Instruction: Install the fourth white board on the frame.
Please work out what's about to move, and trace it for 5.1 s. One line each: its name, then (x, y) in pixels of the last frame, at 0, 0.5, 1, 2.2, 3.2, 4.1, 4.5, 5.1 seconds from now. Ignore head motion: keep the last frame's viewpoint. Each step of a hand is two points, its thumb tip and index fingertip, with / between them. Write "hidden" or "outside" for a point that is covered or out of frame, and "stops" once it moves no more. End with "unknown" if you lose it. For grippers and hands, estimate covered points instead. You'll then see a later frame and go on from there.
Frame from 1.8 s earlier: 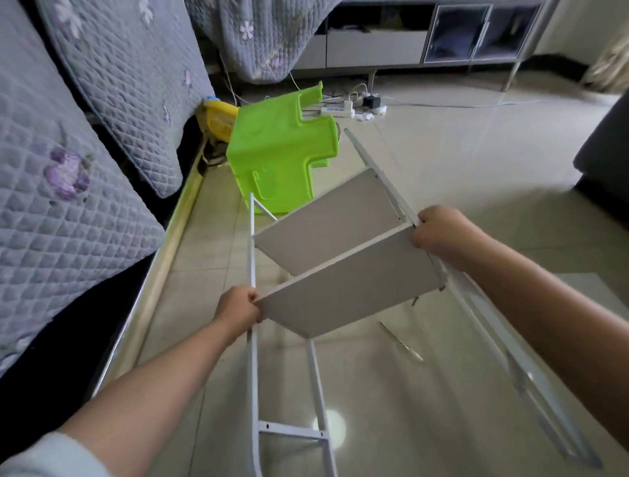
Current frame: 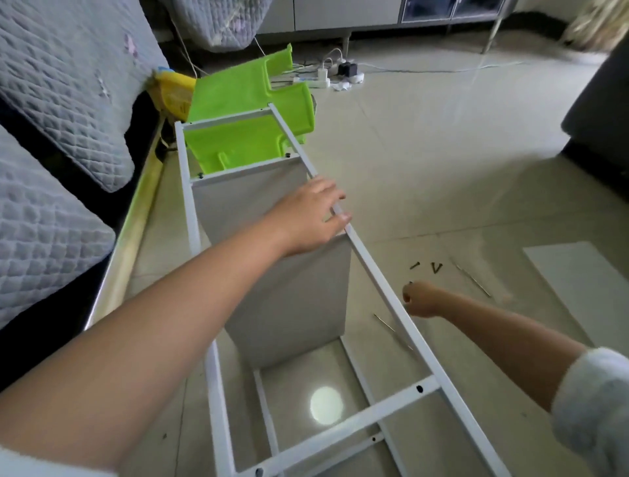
white metal shelf frame with boards: (290, 290) (289, 271) (280, 257) (282, 274) (292, 263) stops
clear-handled screwdriver: (395, 333) (385, 279) (390, 194) (354, 203) (373, 135) (375, 136) (373, 136) (376, 141)
black screw: (200, 176) (200, 176) (200, 176) (200, 176) (200, 176) (247, 139) (236, 125) (319, 154)
left hand: (348, 208)/(345, 186) (361, 224)/(354, 218) (323, 236)/(324, 204) (242, 158)/(244, 158) (254, 154)/(254, 158) (259, 153)/(261, 148) (259, 131)/(254, 141) (229, 142)/(240, 134)
right hand: (403, 304)/(408, 300) (392, 294)/(391, 295) (393, 216)/(389, 237) (348, 226)/(354, 234) (353, 155)/(368, 159) (353, 158)/(368, 163) (350, 158)/(367, 162) (350, 164)/(369, 167)

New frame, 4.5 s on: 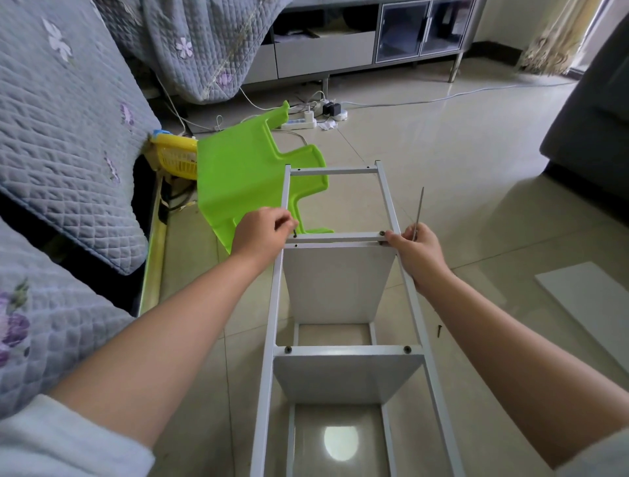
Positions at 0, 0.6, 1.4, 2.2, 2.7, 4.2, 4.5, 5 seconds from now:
white metal shelf frame with boards: (346, 349) (347, 350) (339, 364) (343, 355) (346, 353) (346, 340) stops
clear-handled screwdriver: (418, 219) (419, 223) (426, 242) (383, 233) (401, 216) (375, 218) stops
black screw: (294, 232) (424, 274) (564, 320) stops
black screw: (381, 234) (381, 234) (381, 234) (375, 245) (366, 238) stops
left hand: (296, 216)/(288, 223) (266, 229)/(281, 225) (314, 258)/(313, 235) (298, 251)/(301, 247) (300, 245)/(284, 221) (302, 249)/(287, 222) stops
right hand: (386, 232)/(409, 239) (387, 236)/(410, 242) (404, 256)/(419, 264) (377, 248)/(372, 243) (412, 219)/(400, 213) (376, 196)/(384, 218) (367, 199)/(377, 203) (346, 183)/(348, 182)

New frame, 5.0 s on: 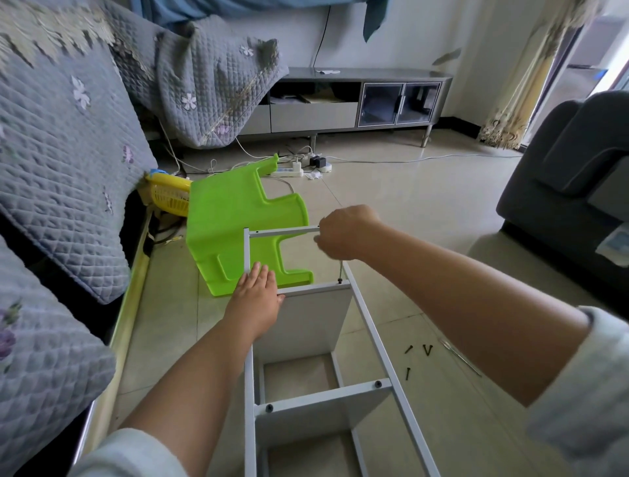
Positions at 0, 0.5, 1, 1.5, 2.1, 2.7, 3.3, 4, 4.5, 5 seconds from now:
white metal shelf frame with boards: (314, 379) (314, 377) (315, 375) (315, 370) (313, 365) (307, 364) (298, 352) stops
clear-handled screwdriver: (341, 262) (346, 259) (342, 263) (349, 261) (345, 255) (367, 239) (415, 415) (416, 427) stops
black screw: (517, 364) (517, 364) (517, 364) (517, 364) (517, 364) (517, 364) (517, 364) (525, 361) (504, 337) (477, 307)
left hand: (280, 288)/(269, 262) (280, 289)/(269, 261) (280, 288)/(269, 262) (279, 286)/(268, 259) (280, 284)/(271, 270) (284, 287)/(270, 278) (408, 305)/(392, 282) (449, 376)/(442, 364) (435, 367)/(427, 356) (430, 294)/(423, 281)
right hand: (320, 230)/(323, 229) (338, 228)/(340, 231) (325, 230)/(338, 233) (341, 237)/(352, 232) (344, 236)/(342, 233) (381, 228)/(387, 246) (434, 406)/(433, 407) (510, 360)/(510, 362) (509, 367)/(502, 364) (474, 301)/(465, 298)

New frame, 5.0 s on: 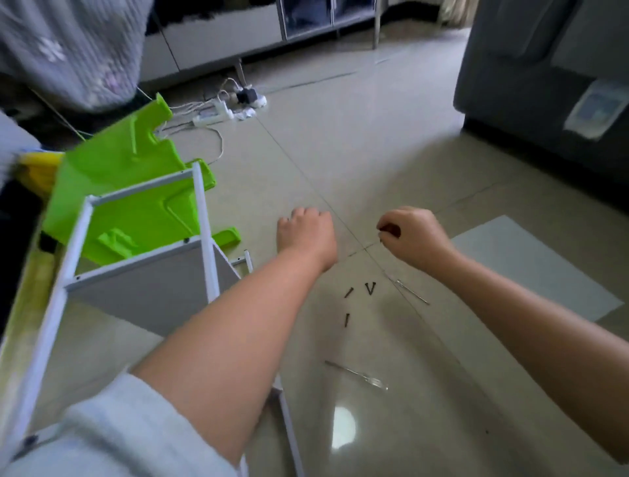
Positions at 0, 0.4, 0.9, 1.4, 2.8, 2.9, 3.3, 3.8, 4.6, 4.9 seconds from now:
white metal shelf frame with boards: (147, 344) (147, 344) (204, 351) (203, 352) (173, 376) (177, 371) (183, 371) (197, 356) (195, 350) (192, 350)
clear-handled screwdriver: (358, 375) (358, 375) (358, 375) (358, 375) (346, 328) (343, 295) (188, 213) (30, 240) (36, 249) (29, 252)
black screw: (381, 232) (196, 222) (62, 263) (57, 281) (69, 278) (69, 278) (69, 278) (69, 278) (46, 286) (33, 289)
left hand: (324, 228)/(319, 213) (134, 243)/(134, 232) (43, 298)/(54, 268) (38, 303)/(52, 276) (235, 271)/(236, 235) (236, 267)/(232, 234) (91, 270)/(88, 247) (49, 322)/(48, 280) (38, 322)/(38, 278) (33, 322)/(34, 278)
right hand: (381, 225)/(374, 222) (205, 209)/(198, 206) (54, 246)/(61, 241) (49, 265)/(55, 262) (349, 338)/(350, 337) (341, 297)/(347, 301) (177, 205)/(183, 197) outside outside outside

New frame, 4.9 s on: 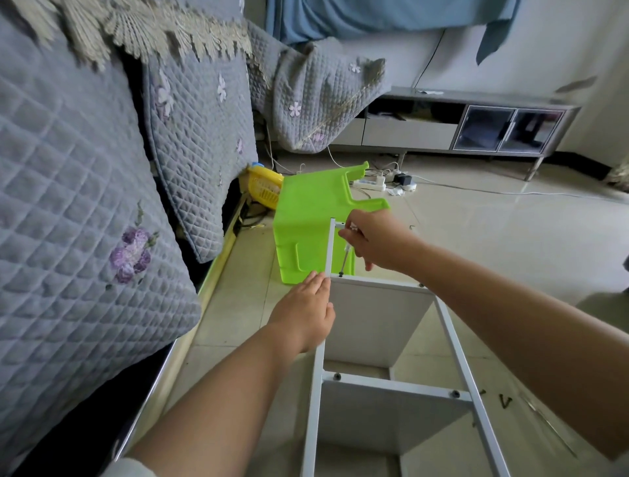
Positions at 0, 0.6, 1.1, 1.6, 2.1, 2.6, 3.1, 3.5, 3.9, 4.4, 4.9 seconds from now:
white metal shelf frame with boards: (388, 372) (388, 370) (386, 374) (386, 374) (388, 374) (386, 382) (377, 390) (372, 372) (363, 348) (362, 362) (374, 387)
clear-handled screwdriver: (347, 251) (352, 250) (357, 253) (352, 251) (347, 250) (398, 242) (433, 266) (401, 251) (404, 242) (436, 263) (532, 344)
left hand: (328, 294)/(328, 265) (327, 295)/(327, 267) (327, 296)/(326, 269) (326, 297)/(326, 270) (326, 298)/(324, 272) (329, 305)/(316, 264) (331, 272)/(329, 278) (306, 270)/(311, 278) (315, 252)/(319, 258) (342, 267)/(327, 254) (398, 347)/(399, 330)
right hand: (337, 226)/(346, 233) (354, 228)/(356, 229) (355, 228)/(359, 227) (348, 229)/(361, 235) (348, 226)/(354, 229) (415, 225)/(417, 248) (442, 279)/(431, 290) (413, 260)/(406, 273) (415, 253)/(407, 263) (453, 261)/(442, 268) (519, 285)/(499, 292)

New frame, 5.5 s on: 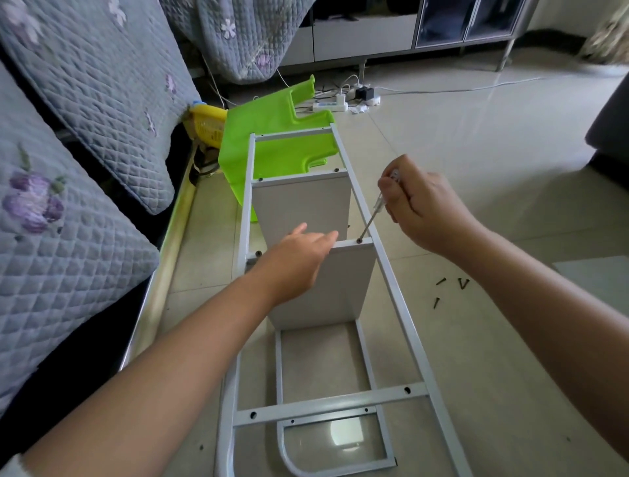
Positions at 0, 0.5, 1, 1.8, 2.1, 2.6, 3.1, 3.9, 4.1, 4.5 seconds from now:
clear-handled screwdriver: (377, 208) (368, 211) (379, 210) (269, 232) (267, 227) (267, 229) (261, 229) (269, 224) (291, 203) (446, 295)
left hand: (311, 244)/(335, 214) (317, 239)/(314, 232) (287, 235)/(288, 208) (241, 255)/(250, 227) (239, 256)/(250, 225) (229, 260)/(245, 221) (237, 257)/(245, 223) (234, 267)/(244, 229) (235, 260)/(249, 221) (392, 212)/(385, 195)
right hand: (371, 175)/(375, 183) (354, 184)/(379, 188) (379, 172)/(400, 189) (271, 216)/(279, 225) (273, 209)/(281, 219) (254, 203)/(260, 203) (261, 207)/(266, 204) (256, 181)/(272, 189) (294, 165)/(325, 191) (464, 279)/(466, 290)

